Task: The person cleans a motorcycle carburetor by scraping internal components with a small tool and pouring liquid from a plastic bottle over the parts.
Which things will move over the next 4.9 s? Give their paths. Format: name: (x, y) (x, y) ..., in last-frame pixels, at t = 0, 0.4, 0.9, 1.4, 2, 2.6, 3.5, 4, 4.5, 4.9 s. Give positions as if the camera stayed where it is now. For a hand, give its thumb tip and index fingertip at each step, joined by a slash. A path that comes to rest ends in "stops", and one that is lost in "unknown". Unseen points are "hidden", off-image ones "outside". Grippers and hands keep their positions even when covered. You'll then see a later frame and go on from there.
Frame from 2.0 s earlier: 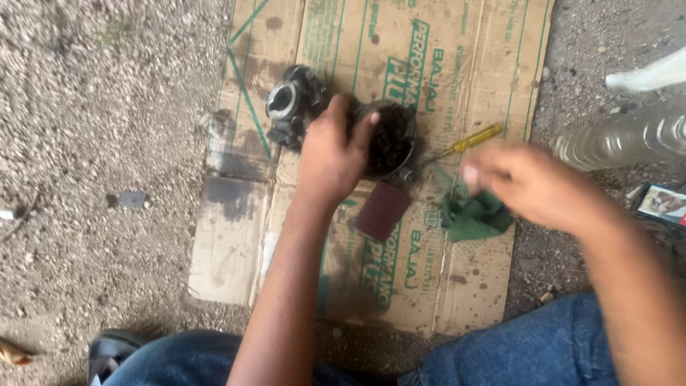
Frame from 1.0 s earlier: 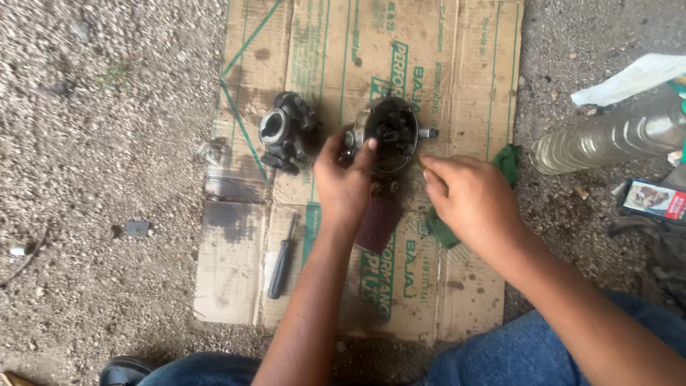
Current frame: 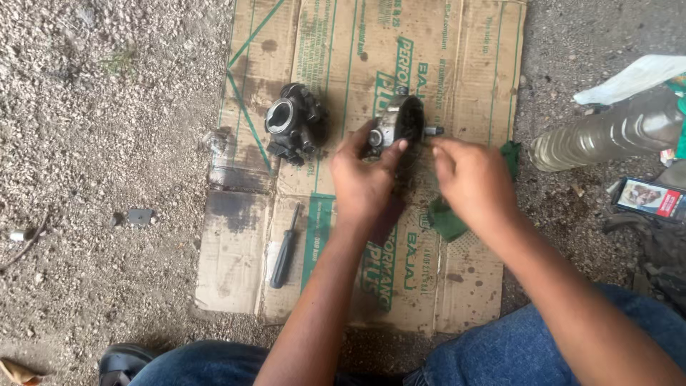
yellow screwdriver: (430, 145) (429, 153) (433, 166) (419, 168) (422, 163) (423, 163) (426, 164) (427, 156) (423, 147) (426, 155)
right hand: (435, 151)/(430, 140) (434, 161)/(429, 143) (440, 170)/(432, 161) (424, 179)/(421, 164) (430, 174)/(425, 161) (431, 173)/(427, 160) (432, 164)/(430, 156) (434, 160)/(431, 150) (432, 160)/(425, 142) (435, 165)/(429, 156)

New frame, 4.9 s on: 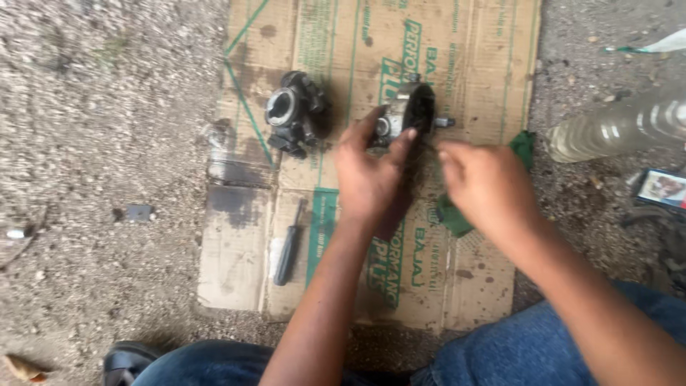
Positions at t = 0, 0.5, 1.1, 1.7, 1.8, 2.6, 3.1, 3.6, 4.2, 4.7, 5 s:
round metal carburetor housing: (412, 116) (410, 115) (409, 116) (408, 114) (409, 116) (401, 131) (404, 124) (394, 123) (390, 120) (386, 118) (388, 124)
yellow screwdriver: (435, 147) (437, 151) (445, 139) (446, 142) (452, 137) (459, 147) (443, 152) (433, 154) (432, 144) (434, 152) (442, 145)
left hand: (410, 133)/(381, 106) (409, 134)/(379, 108) (409, 133)/(380, 107) (407, 133)/(379, 107) (409, 132)/(380, 105) (379, 134)/(362, 110) (396, 129)/(370, 99) (387, 115)/(352, 100) (372, 111)/(341, 106) (357, 113)/(339, 106) (360, 116)/(339, 110)
right hand: (445, 158)/(438, 149) (446, 156)/(443, 147) (453, 142)/(445, 130) (452, 144)/(444, 132) (464, 138)/(451, 131) (472, 151)/(460, 143) (451, 155)/(435, 147) (443, 162)/(431, 150) (442, 157)/(432, 142) (430, 162)/(436, 144) (444, 152)/(449, 144)

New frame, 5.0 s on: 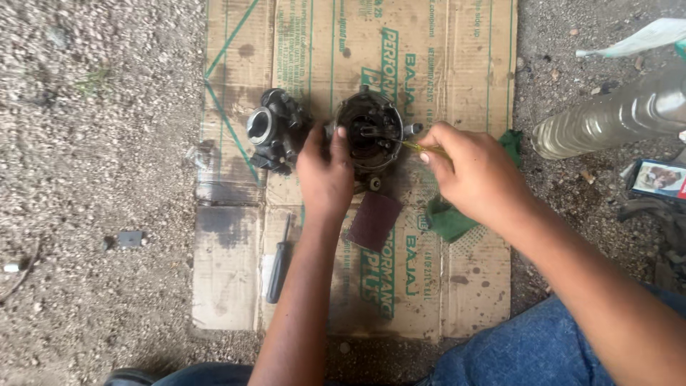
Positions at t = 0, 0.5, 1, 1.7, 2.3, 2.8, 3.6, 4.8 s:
round metal carburetor housing: (369, 132) (364, 130) (366, 132) (367, 128) (371, 129) (369, 131) (370, 129) (356, 122)
yellow screwdriver: (422, 150) (405, 155) (405, 160) (417, 143) (422, 149) (422, 150) (412, 157) (397, 147)
left hand: (340, 126)/(320, 121) (333, 128)/(321, 123) (339, 131)/(322, 121) (339, 134)/(324, 124) (345, 131)/(327, 122) (349, 130)/(329, 120) (346, 127)/(325, 121) (333, 134)/(325, 135)
right hand: (425, 157)/(429, 149) (408, 167)/(413, 159) (409, 175)/(412, 165) (424, 151)/(423, 147) (425, 152)/(424, 148) (427, 153)/(428, 153) (420, 157)/(423, 157) (396, 163)/(403, 149)

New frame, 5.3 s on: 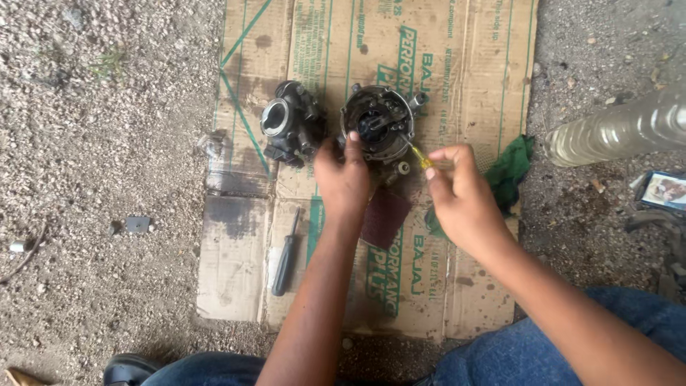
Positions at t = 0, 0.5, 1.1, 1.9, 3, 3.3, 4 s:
yellow screwdriver: (423, 161) (423, 155) (414, 152) (552, 57) (529, 133) (528, 121) (443, 167)
green rag: (502, 180) (502, 180) (502, 180) (489, 193) (449, 171) (466, 209) (477, 244)
left hand: (353, 134)/(338, 135) (355, 135)/(339, 135) (343, 139)/(341, 144) (448, 222)/(456, 197) (416, 141)/(449, 145) (469, 213)/(463, 176) (359, 149)/(340, 161)
right hand: (429, 172)/(438, 158) (426, 167)/(428, 155) (412, 172)/(421, 157) (554, 80)/(561, 76) (547, 103)/(543, 108) (506, 112)/(498, 102) (425, 159)/(423, 161)

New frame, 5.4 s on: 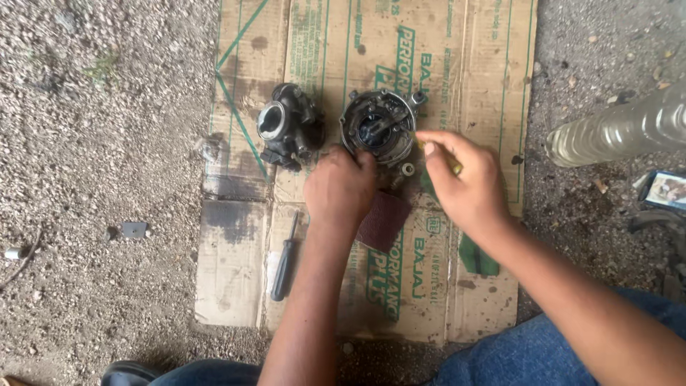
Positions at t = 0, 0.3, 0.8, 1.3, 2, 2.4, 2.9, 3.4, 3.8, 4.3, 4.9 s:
round metal carburetor housing: (379, 129) (378, 128) (383, 126) (385, 122) (385, 131) (405, 150) stops
yellow screwdriver: (435, 153) (408, 143) (415, 183) (424, 231) stops
clear plastic bottle: (622, 130) (622, 130) (622, 130) (622, 130) (622, 112) (611, 102) (592, 63) (571, 75) (563, 77) (560, 77) (556, 83)
left hand: (360, 151)/(343, 164) (365, 152)/(345, 165) (370, 150)/(345, 163) (371, 146)/(348, 159) (370, 152)/(347, 163) (387, 165)/(365, 164) stops
right hand: (430, 149)/(419, 135) (416, 157)/(410, 146) (403, 156)/(403, 132) (466, 247)/(449, 233) (661, 75)/(609, 77) (634, 69)/(615, 63) (531, 109)/(666, 79) (526, 108)/(664, 68) (528, 108)/(668, 72) (532, 107)/(668, 73) (538, 107)/(673, 75)

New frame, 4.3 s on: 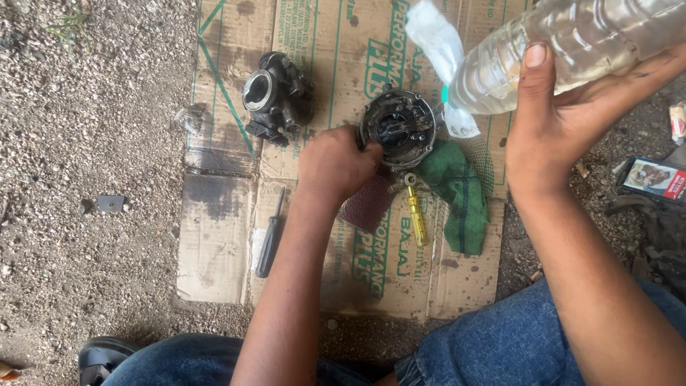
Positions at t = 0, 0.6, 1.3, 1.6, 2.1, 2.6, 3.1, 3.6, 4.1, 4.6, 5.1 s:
clear plastic bottle: (566, 47) (561, 53) (557, 55) (552, 58) (540, 57) (541, 61) hidden hidden hidden (570, 58) (573, 61)
left hand: (377, 146)/(353, 146) (377, 146)/(352, 147) (378, 144)/(354, 146) (380, 146)/(354, 148) (380, 144)/(354, 148) (383, 145)/(356, 146) (379, 139)/(354, 143) (369, 129)/(349, 123) (374, 131)/(355, 134) (370, 129)/(357, 133) (369, 130)/(358, 134)
right hand: (530, 84)/(673, 49) (536, 84)/(678, 51) (540, 82)/(676, 51) (540, 81)/(674, 48) (537, 80)/(658, 48) (538, 80)/(654, 47) unknown

